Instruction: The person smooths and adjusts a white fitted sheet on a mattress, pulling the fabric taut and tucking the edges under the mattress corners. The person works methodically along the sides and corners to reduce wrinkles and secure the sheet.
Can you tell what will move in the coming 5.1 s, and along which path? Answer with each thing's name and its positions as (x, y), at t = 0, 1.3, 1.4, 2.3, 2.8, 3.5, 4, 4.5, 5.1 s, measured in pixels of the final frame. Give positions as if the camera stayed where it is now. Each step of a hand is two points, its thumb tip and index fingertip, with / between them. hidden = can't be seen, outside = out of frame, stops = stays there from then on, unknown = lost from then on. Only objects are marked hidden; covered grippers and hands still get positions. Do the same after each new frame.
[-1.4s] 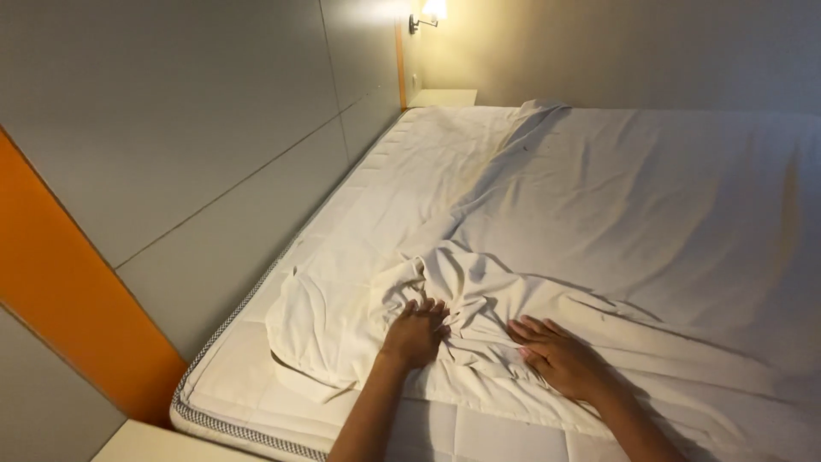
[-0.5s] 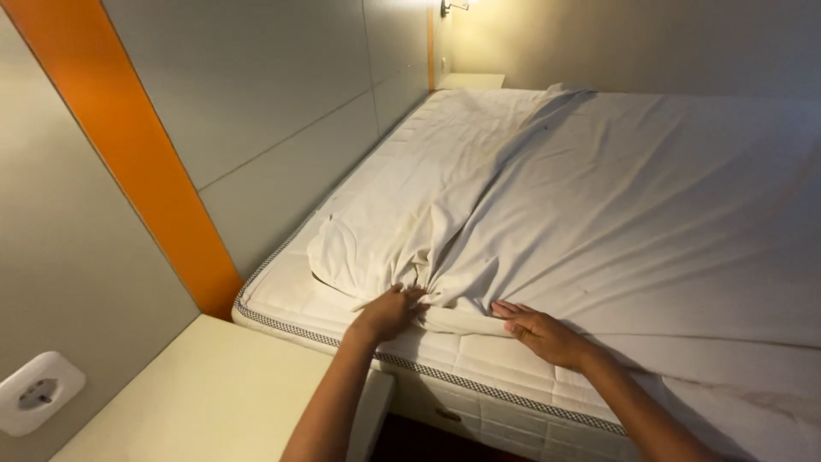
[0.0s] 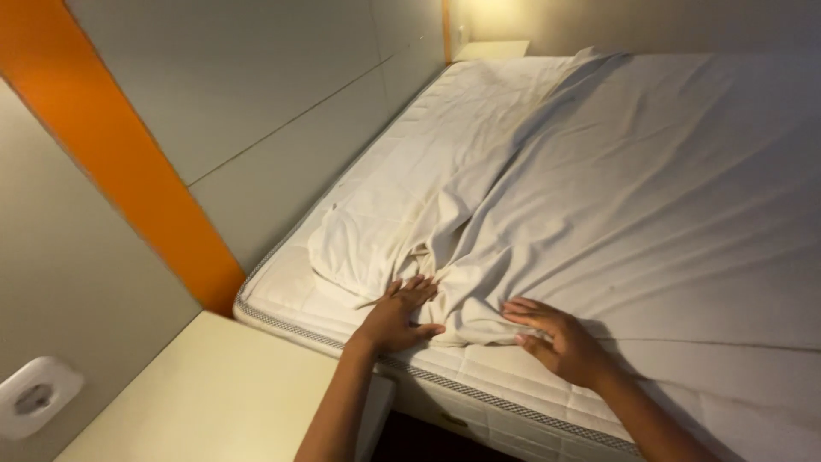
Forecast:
white fitted sheet: (635, 225) (515, 202) (514, 195) (564, 215) (570, 210) (595, 218) (603, 211) (611, 216) (605, 200)
left hand: (441, 331)/(436, 288) (430, 327)/(426, 278) (425, 324)/(423, 279) (438, 326)/(425, 284) (485, 316)/(468, 295) (475, 333)/(474, 321) (508, 362)/(492, 323) (482, 342)/(493, 324) (512, 263)/(514, 257)
right hand: (519, 339)/(504, 317) (467, 290)/(457, 260) (465, 293)/(456, 263) (478, 284)/(480, 260) (490, 297)/(474, 263) (549, 347)/(518, 325) (560, 358)/(539, 320) (595, 370)/(577, 344) (608, 272)/(593, 259)

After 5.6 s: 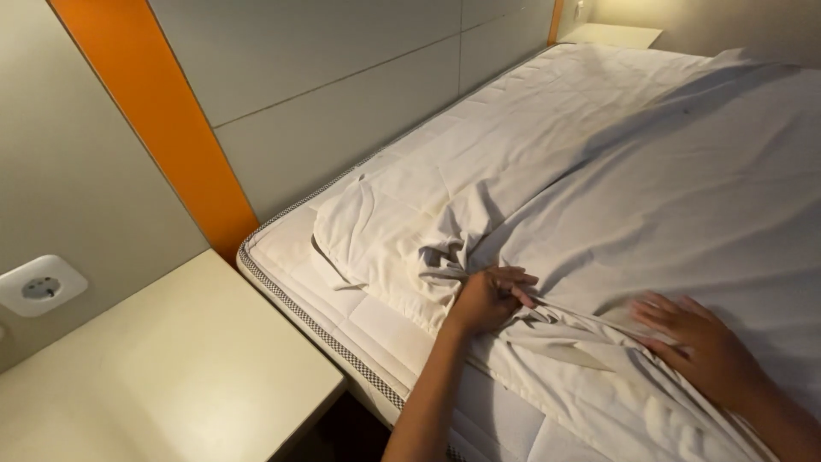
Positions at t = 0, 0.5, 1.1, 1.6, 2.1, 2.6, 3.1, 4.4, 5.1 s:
white fitted sheet: (667, 218) (665, 223) (659, 258) (637, 300) (636, 295) (648, 290) (627, 271) (596, 244) (603, 233)
left hand: (525, 301)/(531, 299) (538, 327)/(532, 302) (482, 347)/(489, 327) (425, 404)/(436, 375) (408, 420)/(412, 415) (409, 430)/(416, 408) (437, 381)/(446, 357) (411, 290)/(390, 264) (402, 270)/(386, 251)
right hand: (645, 343)/(633, 309) (617, 355)/(600, 318) (577, 410)/(551, 371) outside/(495, 446) outside outside/(471, 461) (511, 380)/(501, 336) (396, 363)/(425, 297) (401, 361)/(429, 291)

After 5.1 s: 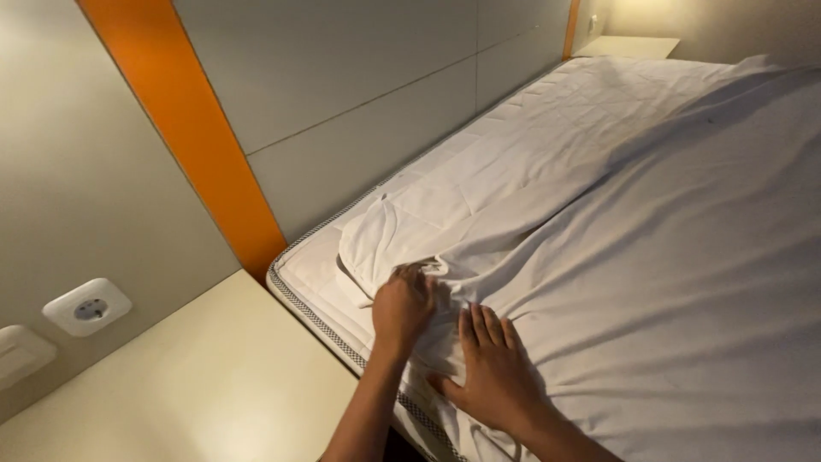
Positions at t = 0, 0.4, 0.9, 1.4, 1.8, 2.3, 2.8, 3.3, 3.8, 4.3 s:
white fitted sheet: (648, 250) (647, 243) (658, 279) (661, 285) (657, 262) (676, 269) (699, 253) (713, 237) (727, 244) (704, 248)
left hand: (435, 283)/(418, 264) (434, 289)/(418, 264) (408, 288)/(406, 267) (375, 301)/(367, 272) (388, 307)/(377, 283) (401, 289)/(401, 263) (553, 273)/(549, 259) (577, 283)/(573, 260) (507, 283)/(498, 257) (488, 304)/(491, 263)
right hand: (437, 378)/(464, 306) (432, 373)/(468, 303) (445, 360)/(445, 332) (421, 362)/(415, 333) (425, 369)/(424, 335) (450, 342)/(446, 314) (574, 351)/(564, 322) (574, 335)/(572, 329) (496, 359)/(513, 311) (511, 379)/(513, 327)

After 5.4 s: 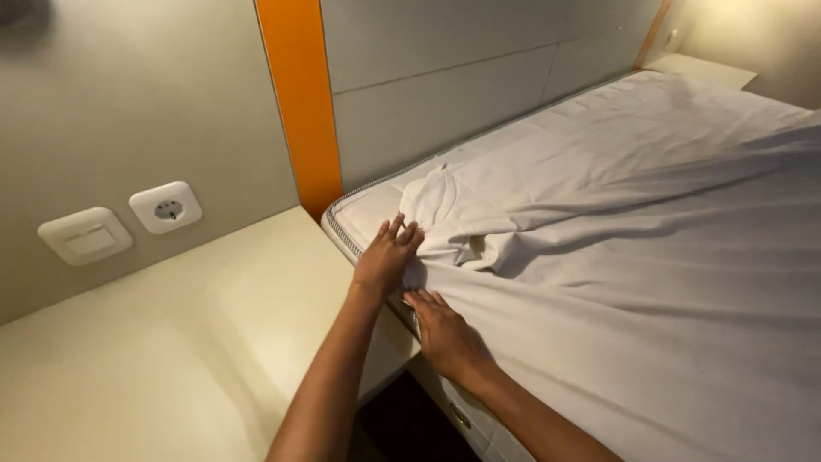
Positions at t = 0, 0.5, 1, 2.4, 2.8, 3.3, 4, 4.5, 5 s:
white fitted sheet: (648, 276) (614, 264) (650, 271) outside outside outside outside outside outside
left hand: (401, 254)/(420, 230) (363, 261)/(383, 222) (375, 272)/(389, 235) (677, 354)/(671, 313) (675, 357)/(674, 334) (704, 410)/(700, 365) (700, 432)/(711, 412) (698, 442)/(709, 423) outside/(719, 426)
right hand: (419, 316)/(407, 297) (383, 301)/(372, 277) (394, 324)/(382, 295) (755, 377)/(785, 349) (765, 383)/outside (767, 406)/(756, 372) (802, 433)/(785, 413) (805, 448)/(788, 426) outside

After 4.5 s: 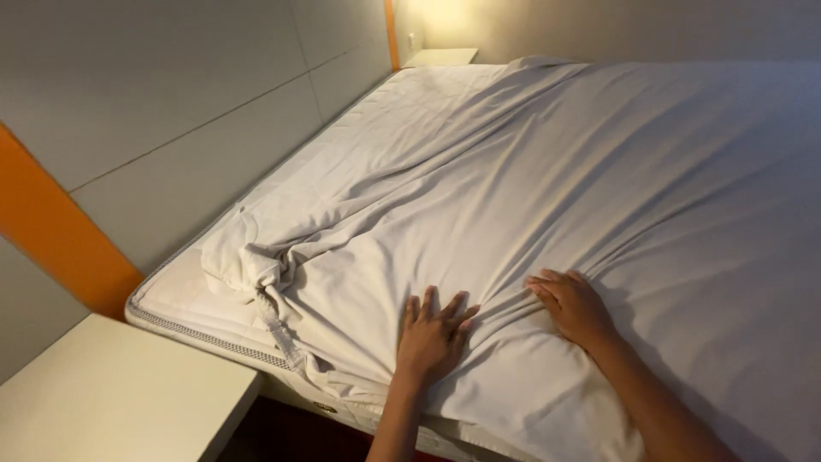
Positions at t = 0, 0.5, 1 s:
white fitted sheet: (584, 231) (600, 248) (604, 250)
left hand: (469, 322)/(476, 305) (499, 332)/(487, 304) (546, 355)/(550, 331)
right hand: (536, 288)/(528, 281) (588, 318)/(585, 293) (594, 316)/(586, 296)

